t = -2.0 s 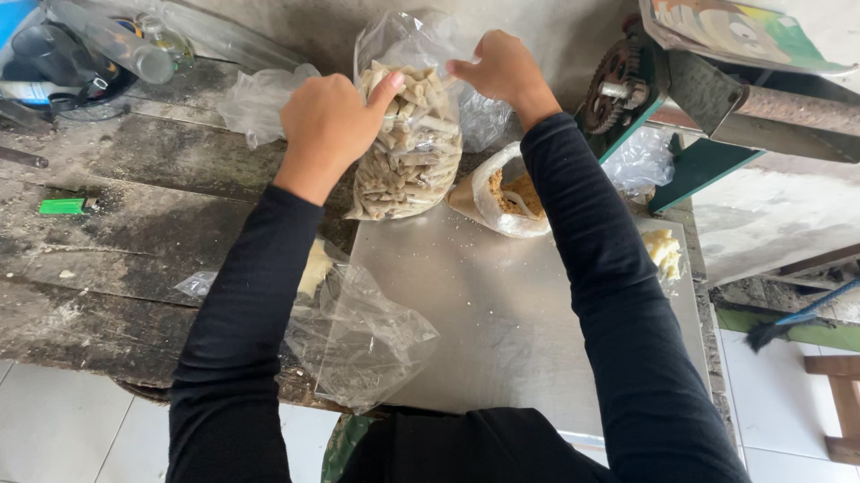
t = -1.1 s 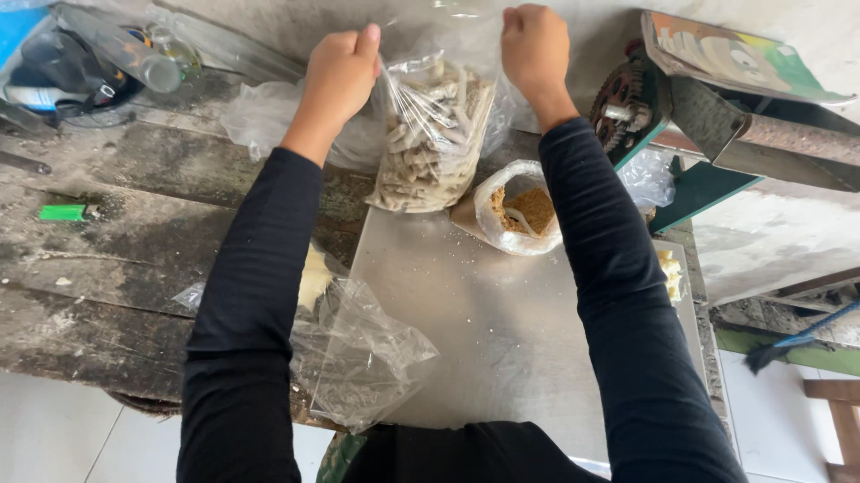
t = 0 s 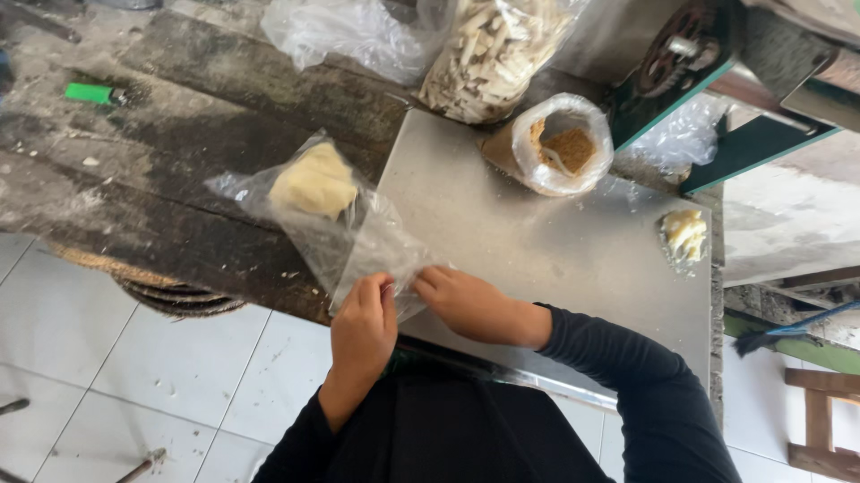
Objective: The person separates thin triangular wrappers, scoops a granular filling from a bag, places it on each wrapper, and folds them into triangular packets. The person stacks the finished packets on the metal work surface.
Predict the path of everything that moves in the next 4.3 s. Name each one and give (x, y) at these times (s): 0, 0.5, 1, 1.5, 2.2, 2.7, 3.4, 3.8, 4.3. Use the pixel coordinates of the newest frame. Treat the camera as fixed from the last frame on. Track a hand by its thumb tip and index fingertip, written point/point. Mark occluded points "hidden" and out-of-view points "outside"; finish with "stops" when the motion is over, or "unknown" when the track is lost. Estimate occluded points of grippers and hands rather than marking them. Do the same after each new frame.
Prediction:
clear plastic bag of wrappers: (333, 217) (335, 208) (330, 207) (338, 206) (343, 201) (347, 204) (286, 218) stops
stack of triangular wrappers: hidden hidden hidden hidden (317, 185) (383, 210) (603, 244) (613, 338) (614, 246)
left hand: (391, 287)/(389, 280) (421, 304)/(414, 289) (252, 205)/(219, 186) (257, 212)/(245, 178) (282, 190)/(278, 183) (278, 170)/(274, 173) (454, 191)/(461, 169) (639, 278)/(651, 272) (574, 222)/(608, 280)
right hand: (439, 306)/(413, 291) (322, 190)/(336, 183) (312, 189)/(336, 194) (324, 202)/(308, 184) (312, 191)/(312, 179) (406, 181)/(393, 182) (611, 238)/(624, 226) (631, 343)/(638, 310) (630, 251)/(639, 232)

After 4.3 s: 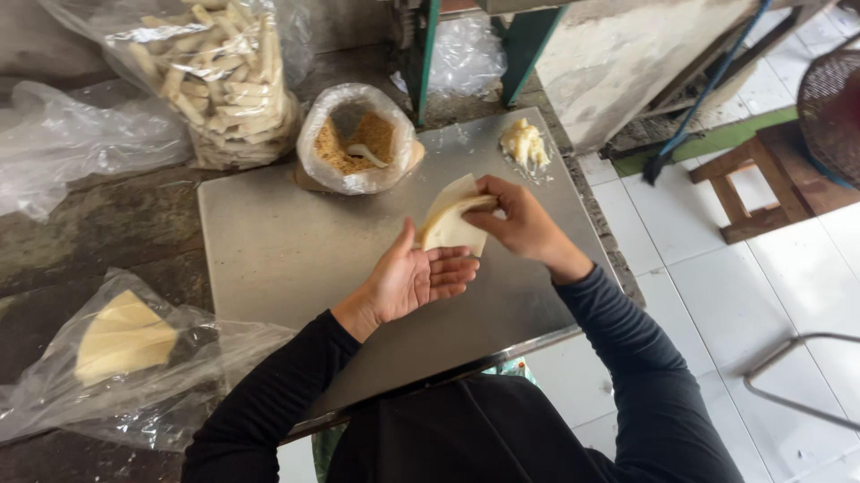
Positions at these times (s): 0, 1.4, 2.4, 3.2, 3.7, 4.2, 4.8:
stack of triangular wrappers: (451, 221) (417, 241) (409, 236) (419, 238) stops
thin triangular wrapper: hidden (464, 132) (455, 156) (455, 156) hidden hidden hidden
thin triangular wrapper: hidden hidden hidden (412, 213) (450, 153) stops
left hand: (407, 217)/(467, 251) (391, 233)/(418, 232) (383, 225)/(421, 226) (407, 257)/(424, 228) stops
right hand: (468, 218)/(465, 199) (479, 147)/(469, 141) (418, 258)/(410, 238) (430, 232)/(421, 224) (477, 165)/(457, 153) (459, 178)/(450, 165) (456, 179)/(452, 170)

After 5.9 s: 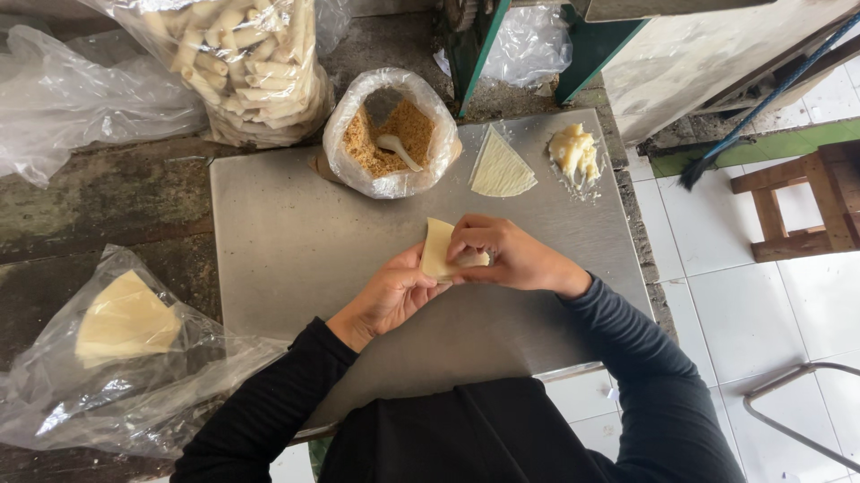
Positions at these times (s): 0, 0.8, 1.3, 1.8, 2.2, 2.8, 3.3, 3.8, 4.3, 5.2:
thin triangular wrapper: hidden hidden (464, 202) (499, 161) (501, 160) (506, 174) stops
right hand: (457, 281)/(454, 260) (447, 257)/(449, 251) (495, 190)/(487, 184) (509, 187)/(496, 173) (504, 197)/(492, 182) (473, 213)/(473, 189) (458, 259)/(453, 254) (455, 265)/(451, 261) (452, 281)/(449, 270) (458, 248)/(458, 244)

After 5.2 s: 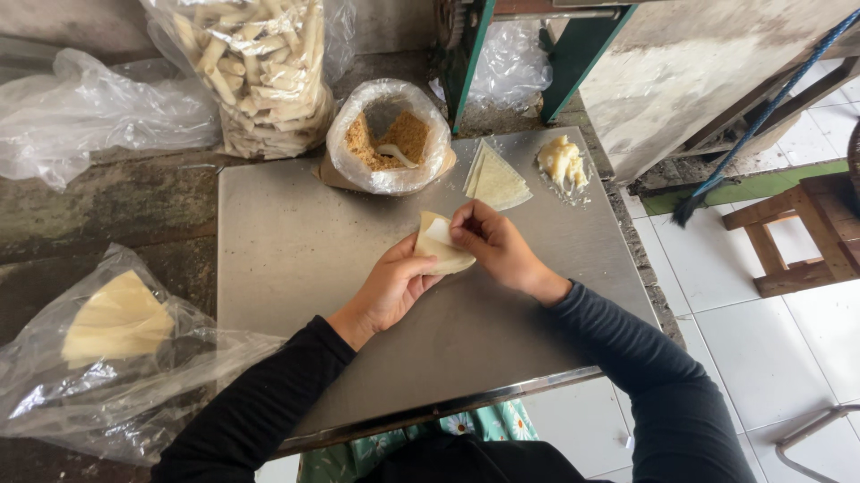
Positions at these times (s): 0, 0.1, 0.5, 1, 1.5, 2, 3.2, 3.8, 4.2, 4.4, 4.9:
thin triangular wrapper: (441, 232) (436, 238) (472, 201) (497, 177) (498, 176) (498, 176) (498, 176) hidden hidden hidden hidden
thin triangular wrapper: hidden hidden hidden hidden hidden hidden (459, 231) (497, 187) (497, 185) (497, 185) (504, 185)
left hand: (431, 255)/(446, 231) (428, 246)/(443, 232) (427, 242)/(443, 234) (424, 244)/(441, 235) (409, 229)/(441, 229) (431, 251)/(452, 232) (434, 251)/(445, 237) (434, 249)/(446, 236) (435, 250)/(446, 235) (434, 250)/(445, 236) (441, 269)/(449, 235)
right hand: (453, 232)/(452, 229) (447, 241)/(446, 232) (491, 189)/(480, 186) (495, 192)/(490, 188) (473, 209)/(476, 192) (449, 270)/(445, 252) (463, 228)/(456, 221) (502, 201)/(498, 185) (502, 208)/(498, 201) (500, 210)/(497, 204) (461, 257)/(459, 232)

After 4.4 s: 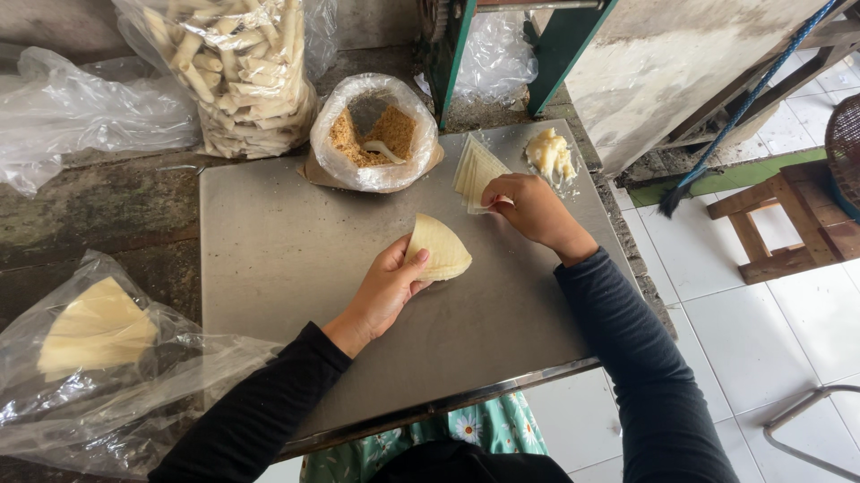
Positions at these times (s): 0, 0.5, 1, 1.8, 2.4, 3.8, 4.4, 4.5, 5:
thin triangular wrapper: hidden hidden hidden hidden hidden (431, 252) (493, 198) stops
left hand: (424, 251)/(435, 236) (432, 270)/(439, 235) (427, 266)/(437, 235) stops
right hand: (490, 208)/(487, 202) (452, 257)/(448, 232) (439, 262)/(435, 251) (500, 203)/(490, 203) (496, 212)/(487, 209) (443, 263)/(436, 252) (502, 196)/(496, 193) (499, 207)/(493, 204) (491, 219)/(486, 212)

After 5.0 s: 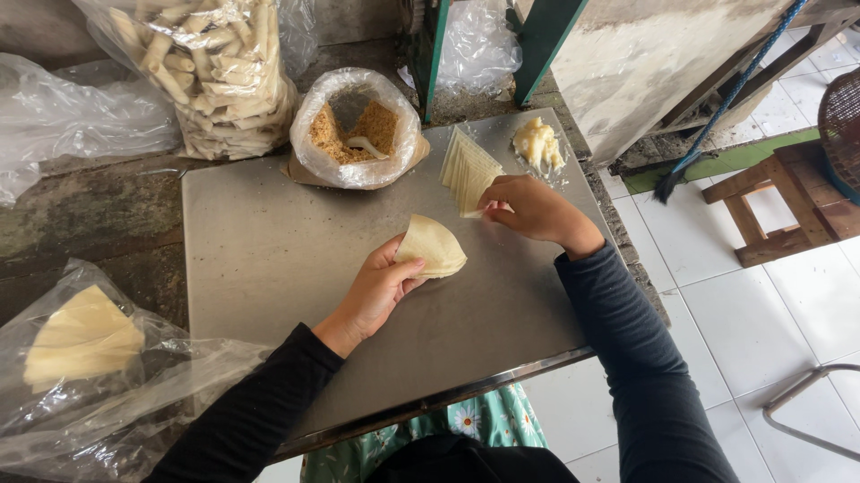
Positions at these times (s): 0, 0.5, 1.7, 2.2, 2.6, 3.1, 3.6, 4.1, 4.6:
thin triangular wrapper: hidden hidden hidden (416, 245) (468, 184) (479, 203) (477, 202) (496, 198) (496, 198)
right hand: (482, 215)/(477, 207) (435, 269)/(427, 255) (428, 267)/(428, 254) (429, 255)/(424, 243) (488, 178)/(479, 172) (490, 213)/(487, 205) (488, 218)/(481, 212) (445, 275)/(438, 254) (443, 263)/(437, 257)

